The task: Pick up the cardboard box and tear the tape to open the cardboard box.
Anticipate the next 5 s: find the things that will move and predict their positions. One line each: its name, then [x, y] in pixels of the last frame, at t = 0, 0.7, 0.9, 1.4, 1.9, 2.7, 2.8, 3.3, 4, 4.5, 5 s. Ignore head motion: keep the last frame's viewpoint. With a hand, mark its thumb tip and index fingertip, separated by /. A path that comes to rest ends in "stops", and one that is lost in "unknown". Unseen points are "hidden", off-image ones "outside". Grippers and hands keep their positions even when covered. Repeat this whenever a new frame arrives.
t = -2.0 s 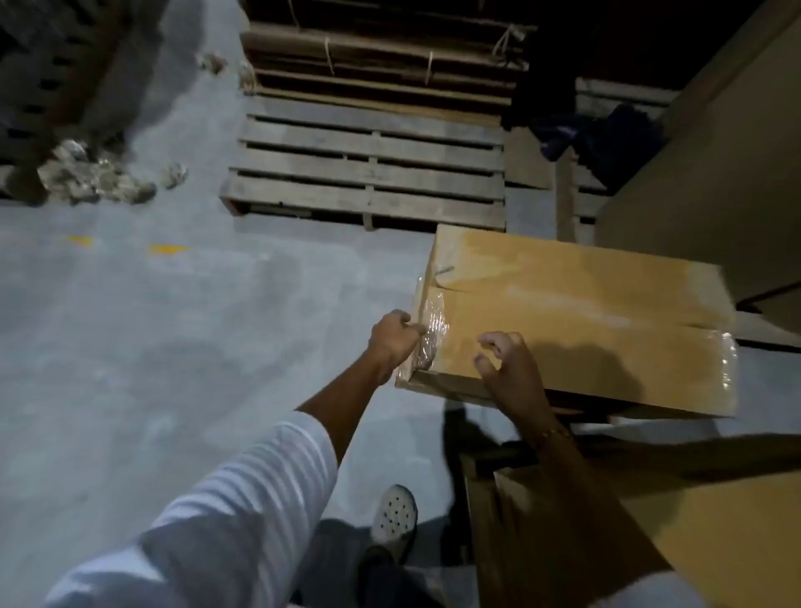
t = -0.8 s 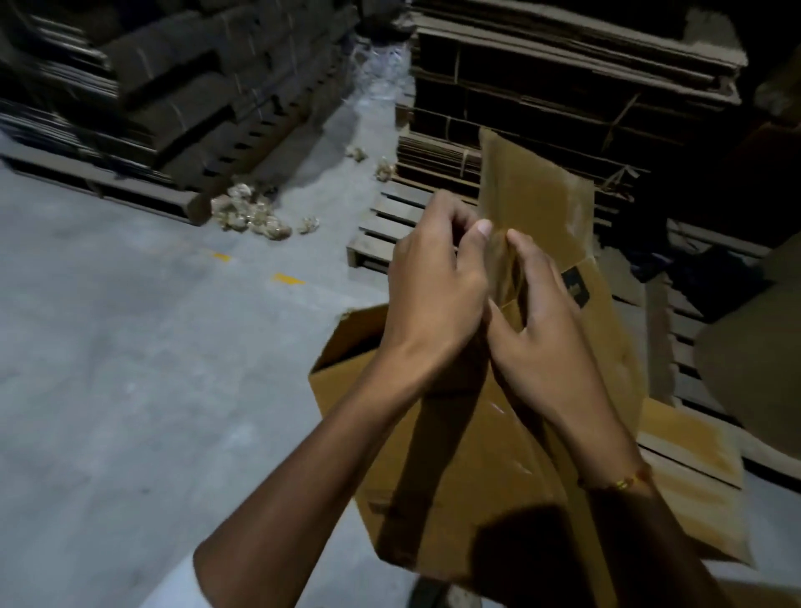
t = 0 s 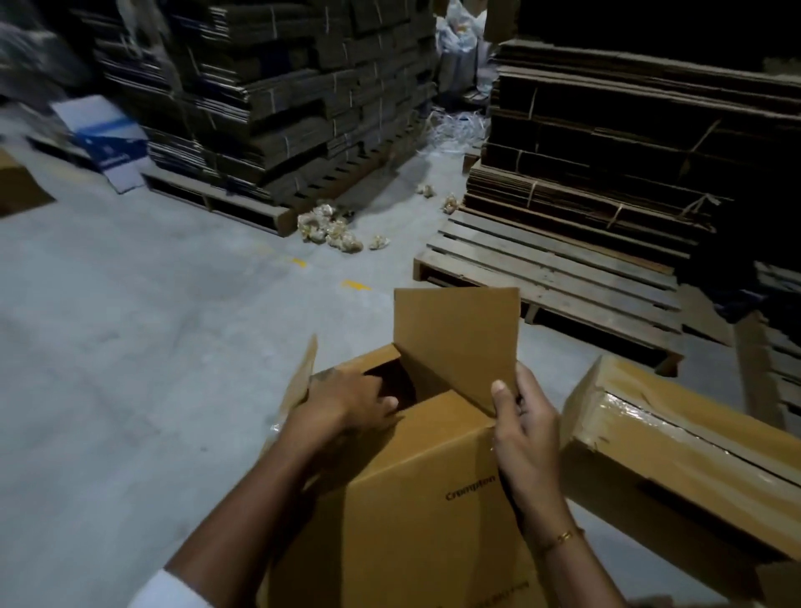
brown Crompton cardboard box: [407, 470] [415, 540] [416, 543] [443, 560] [449, 572] [473, 455] [462, 455] [440, 447] [436, 537] [412, 540] [405, 546]
clear packing tape: hidden hidden hidden hidden hidden hidden hidden hidden hidden [518, 478] [535, 486]
left hand: [399, 396]/[378, 396] [341, 462]/[352, 460] [295, 515]/[318, 493] [302, 461]/[327, 442] [319, 459]/[314, 426] [372, 503]/[372, 485] [412, 504]/[415, 489] [360, 390]/[336, 386] [370, 434]/[343, 390] [486, 510]/[468, 425] [477, 498]/[461, 417]
right hand: [502, 380]/[499, 351] [544, 454]/[519, 448] [551, 447]/[548, 490] [586, 423]/[574, 461] [594, 474]/[571, 470] [560, 529]/[569, 487] [536, 522]/[550, 478] [506, 487]/[543, 443] [561, 468]/[574, 449] [548, 491]/[530, 466] [557, 472]/[555, 487]

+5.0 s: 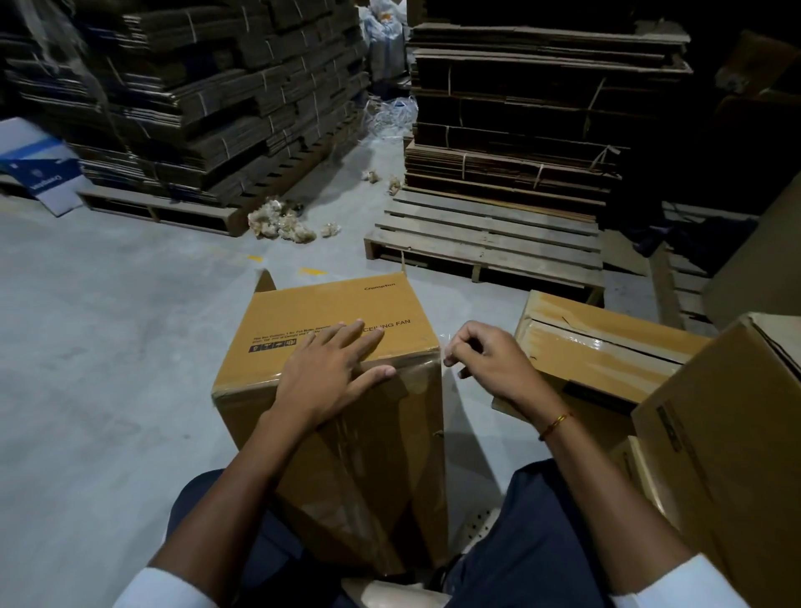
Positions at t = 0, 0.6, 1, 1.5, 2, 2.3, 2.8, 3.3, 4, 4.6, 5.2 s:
brown Crompton cardboard box: [344, 414] [349, 413] [378, 404] [392, 408] [391, 414] [418, 410] [405, 453] [383, 405] [367, 395] [367, 388] [365, 388]
clear packing tape: [438, 359] [440, 355] [443, 344] [387, 343] [339, 330] [297, 358] [381, 319] [381, 423] [353, 426] [345, 422] [341, 421]
left hand: [389, 365]/[382, 323] [402, 367]/[394, 322] [330, 362]/[318, 323] [362, 359]/[342, 319] [300, 332]/[324, 321] [269, 334]/[299, 325] [338, 402]/[334, 367] [298, 337]/[249, 327] [308, 428]/[291, 385] [313, 430]/[309, 405] [298, 414]/[289, 411]
right hand: [452, 345]/[452, 356] [461, 350]/[457, 359] [455, 322]/[458, 320] [388, 326]/[392, 342] [353, 335]/[342, 306] [305, 388]/[303, 351] [383, 322]/[374, 329] [383, 401]/[395, 417] [351, 405]/[362, 408] [344, 401]/[355, 403] [339, 401]/[349, 405]

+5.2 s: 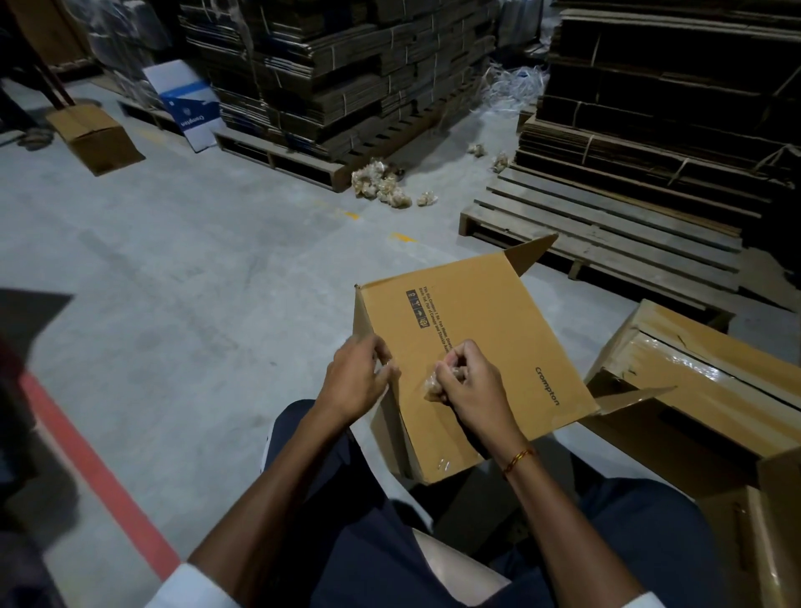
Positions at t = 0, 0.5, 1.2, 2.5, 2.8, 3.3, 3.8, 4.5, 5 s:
brown Crompton cardboard box: [463, 357] [463, 353] [465, 358] [449, 331] [454, 343] [467, 339] [480, 359] [505, 384] [515, 406]
clear packing tape: [436, 382] [435, 381] [436, 383] [460, 310] [451, 366] [444, 421] [457, 421] [495, 411] [499, 403]
left hand: [392, 366]/[386, 361] [377, 347]/[374, 365] [373, 367]/[369, 372] [371, 365]/[369, 375] [397, 317]/[397, 328] [347, 193]/[365, 213] [433, 441]/[427, 404] [471, 423]/[463, 398] [471, 399]/[479, 387]
right hand: [437, 364]/[446, 370] [436, 359]/[445, 366] [441, 364]/[447, 369] [465, 282]/[469, 299] [448, 338]/[462, 335] [444, 408]/[451, 419] [463, 404]/[465, 417] [501, 407]/[495, 390] [477, 428]/[493, 393]

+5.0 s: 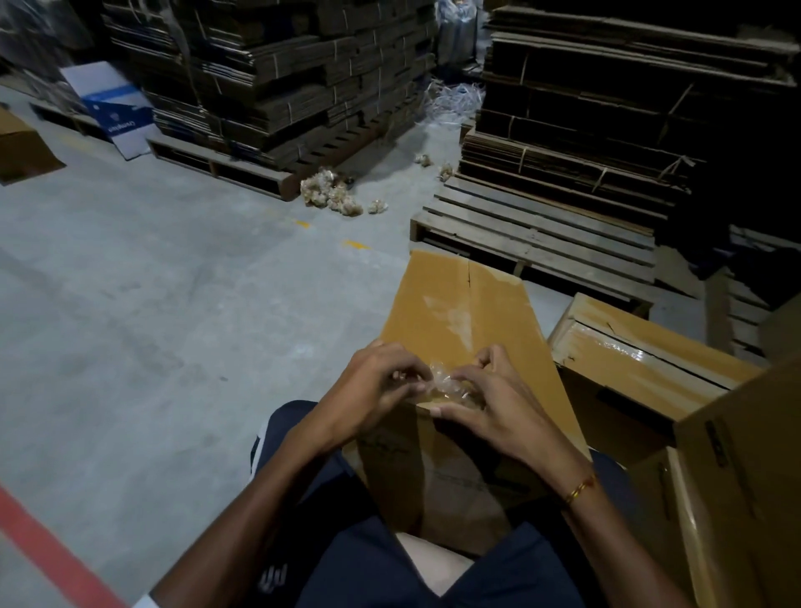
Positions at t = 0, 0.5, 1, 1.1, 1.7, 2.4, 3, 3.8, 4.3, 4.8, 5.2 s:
brown Crompton cardboard box: [466, 389] [463, 383] [455, 380] [459, 380] [442, 365] [431, 369] [428, 371] [424, 374] [420, 369] stops
clear packing tape: [451, 387] [444, 364] [435, 367] [431, 368] [415, 399] [397, 406] [390, 415] [559, 382] [542, 394] [536, 426] [610, 402]
left hand: [425, 386]/[431, 374] [438, 303]/[449, 295] [392, 404]/[396, 388] [387, 402]/[390, 392] [301, 325]/[313, 308] [366, 431]/[356, 423] [382, 391]/[367, 378] [378, 413]/[392, 369] [385, 412]/[385, 368] [513, 410]/[517, 336] [488, 422]/[474, 397]
right hand: [432, 413]/[445, 380] [428, 369]/[432, 386] [421, 374]/[430, 371] [418, 378]/[423, 374] [400, 407]/[411, 393] [388, 419]/[396, 396] [371, 439]/[386, 401] [533, 395]/[564, 373] [539, 382]/[524, 378] [543, 396]/[532, 393] [593, 390]/[599, 401]

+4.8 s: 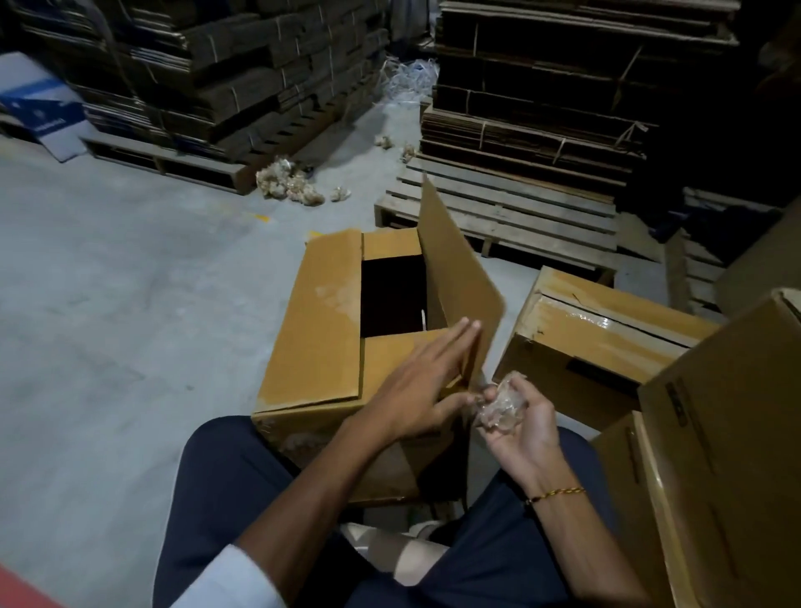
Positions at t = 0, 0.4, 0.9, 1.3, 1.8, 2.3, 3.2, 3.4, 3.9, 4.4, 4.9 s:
brown Crompton cardboard box: [376, 357] [380, 360] [380, 360] [394, 357] [379, 367] [393, 352] [392, 305] [387, 301] [394, 322] [392, 344] [391, 362]
clear packing tape: [502, 407] [571, 377] [403, 457] [503, 387] [487, 364] [413, 303] [402, 224] [401, 218] [405, 231] [508, 279] [530, 323]
left hand: [476, 395]/[474, 319] [455, 407]/[441, 383] [385, 356]/[391, 342] [371, 342]/[352, 342] [330, 425]/[319, 406] [360, 453]/[351, 449] [321, 258]/[342, 223] [312, 268]/[337, 233] [320, 271]/[332, 231] [313, 313]/[314, 290] [301, 338]/[314, 296]
right hand: [507, 376]/[495, 374] [554, 366]/[561, 376] [396, 455]/[410, 453] [495, 387]/[503, 393] [477, 366]/[485, 370] [405, 309]/[414, 310] [396, 226]/[404, 232] [395, 221]/[403, 225] [397, 233]/[406, 233] [493, 279]/[506, 284] [517, 330]/[533, 327]

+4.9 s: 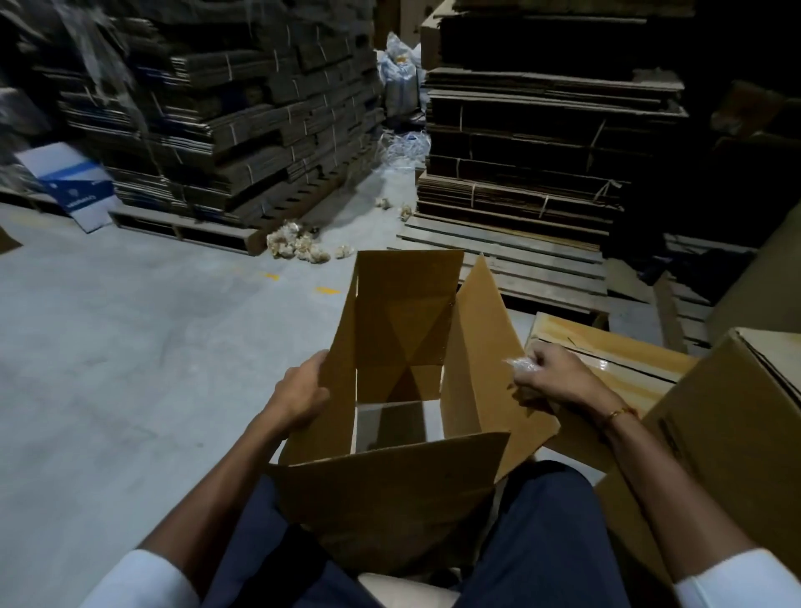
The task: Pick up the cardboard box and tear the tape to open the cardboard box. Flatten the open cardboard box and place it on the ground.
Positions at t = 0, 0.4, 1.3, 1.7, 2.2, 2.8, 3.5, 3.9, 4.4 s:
brown Crompton cardboard box: [400, 407] [409, 404] [454, 420] [440, 435] [398, 365] [331, 362] [294, 343] [303, 354] [303, 354]
clear packing tape: [523, 367] [513, 306] [489, 369] [489, 366] [451, 343] [353, 326] [314, 382] [350, 380] [447, 378]
left hand: [318, 388]/[329, 350] [367, 397]/[400, 357] [423, 482]/[447, 431] [459, 486]/[465, 478] [340, 370]/[344, 373] [268, 348]/[267, 345] [242, 381]/[239, 393] [359, 389]/[356, 366] [444, 386]/[446, 343]
right hand: [512, 374]/[526, 371] [501, 309]/[503, 312] [476, 360]/[487, 385] [486, 369]/[488, 373] [445, 331]/[451, 328] [353, 319]/[363, 309] [306, 373]/[318, 373] [349, 366]/[348, 374] [433, 372]/[424, 383]

